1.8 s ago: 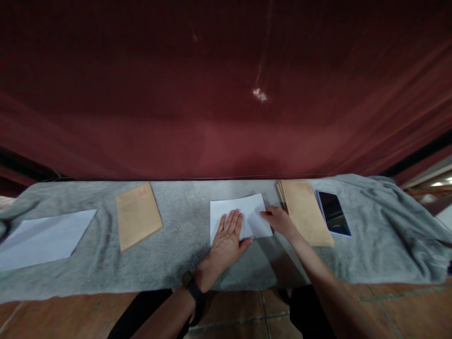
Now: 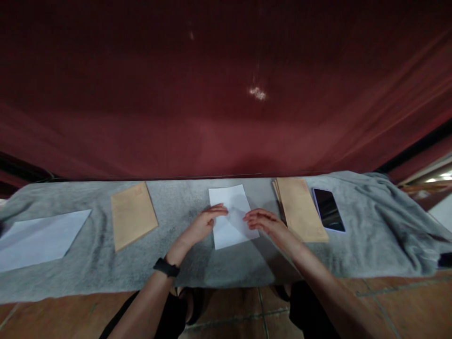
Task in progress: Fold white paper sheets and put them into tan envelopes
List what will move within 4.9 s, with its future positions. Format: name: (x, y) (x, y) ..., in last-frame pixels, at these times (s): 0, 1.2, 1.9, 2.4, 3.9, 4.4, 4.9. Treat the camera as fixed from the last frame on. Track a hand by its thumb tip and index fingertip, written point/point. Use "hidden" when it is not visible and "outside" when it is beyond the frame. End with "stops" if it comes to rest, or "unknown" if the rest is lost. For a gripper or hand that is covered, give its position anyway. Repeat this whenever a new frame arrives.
folded white paper sheet: (232, 216) (230, 215) (230, 214) (222, 178) (233, 214) stops
left hand: (211, 222)/(230, 216) (213, 210)/(210, 199) (218, 212)/(217, 212) (205, 200)/(208, 193) (230, 216)/(225, 201) (232, 217)/(220, 202) (233, 220)/(235, 205)
right hand: (253, 219)/(246, 220) (246, 214)/(246, 200) (247, 213)/(247, 201) (262, 193)/(259, 189) (238, 215)/(239, 200) (248, 214)/(254, 199) (237, 218)/(234, 206)

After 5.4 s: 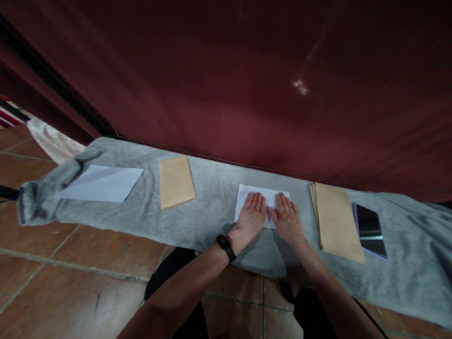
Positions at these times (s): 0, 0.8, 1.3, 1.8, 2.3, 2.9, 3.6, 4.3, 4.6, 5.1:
folded white paper sheet: (263, 206) (263, 206) (264, 206) (263, 207) (264, 209) (272, 203) (267, 208) (269, 200) stops
left hand: (263, 211)/(264, 199) (260, 209)/(255, 193) (261, 207)/(263, 194) (263, 214)/(256, 196) (258, 223)/(261, 209) (250, 219)/(266, 206) (251, 224)/(259, 220) (252, 198)/(252, 202) (250, 198)/(249, 202) (251, 198)/(249, 200)
right hand: (271, 211)/(277, 196) (280, 210)/(288, 198) (266, 205)/(265, 194) (279, 197)/(278, 188) (280, 196)/(280, 198) (292, 212)/(289, 212) (288, 228)/(279, 219) (285, 209)/(283, 215) (284, 208)/(283, 212) (286, 207)/(286, 203)

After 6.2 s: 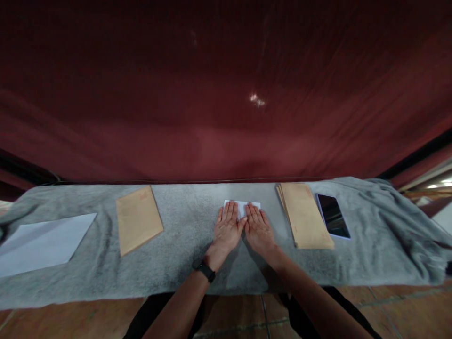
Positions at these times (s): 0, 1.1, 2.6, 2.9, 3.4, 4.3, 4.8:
left hand: (242, 219)/(236, 205) (246, 231)/(249, 221) (224, 221)/(221, 208) (223, 225)/(222, 216) (243, 227)/(246, 211) (228, 222)/(221, 208) (250, 232)/(251, 217)
right hand: (248, 223)/(245, 208) (263, 216)/(260, 206) (260, 222)/(258, 209) (262, 223)/(259, 212) (240, 219)/(240, 208) (256, 222)/(258, 208) (259, 222)/(259, 209)

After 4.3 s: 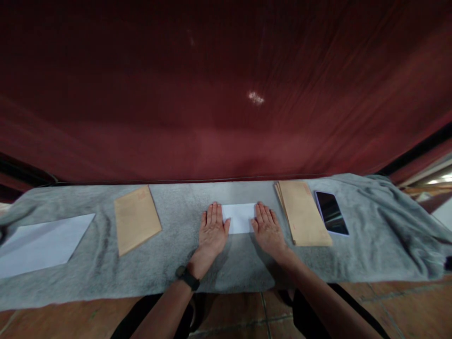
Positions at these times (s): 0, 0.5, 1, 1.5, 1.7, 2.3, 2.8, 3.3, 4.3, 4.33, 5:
folded white paper sheet: (238, 218) (239, 217) (239, 217) (240, 219) (240, 218) (239, 218) (239, 218) (239, 218) (240, 218) (240, 217) (240, 197)
left hand: (227, 220)/(219, 206) (248, 231)/(249, 215) (242, 228)/(246, 211) (238, 222)/(231, 206) (237, 220)/(228, 205) (248, 224)/(248, 210) (257, 223)/(257, 208) (256, 222)/(254, 207) (228, 213)/(228, 203) (228, 213)/(229, 203) (227, 210)/(232, 209)
right hand: (254, 221)/(256, 206) (257, 221)/(257, 207) (242, 224)/(241, 209) (248, 225)/(251, 208) (250, 228)/(255, 211) (248, 252)/(251, 232) (248, 253)/(252, 234) (258, 238)/(254, 230) (255, 214)/(253, 202) (255, 214)/(252, 202) (262, 203)/(251, 197)

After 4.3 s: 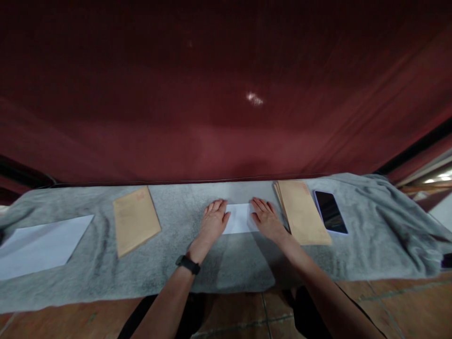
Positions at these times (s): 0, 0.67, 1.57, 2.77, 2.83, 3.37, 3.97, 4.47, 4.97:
folded white paper sheet: (239, 218) (239, 197) (237, 223) stops
left hand: (228, 214)/(228, 203) (227, 210)/(231, 209) (235, 230)/(238, 213) (242, 242)/(250, 224) (243, 241)/(251, 225) (257, 229)/(261, 216) (254, 242)/(261, 229) (257, 269)/(260, 243) (256, 278)/(256, 249)
right hand: (255, 214)/(251, 202) (261, 202)/(251, 197) (237, 232)/(239, 215) (245, 245)/(244, 227) (245, 248)/(244, 230) (245, 264)/(237, 253) (253, 252)/(248, 257) (245, 230)/(236, 225) (240, 231)/(233, 221)

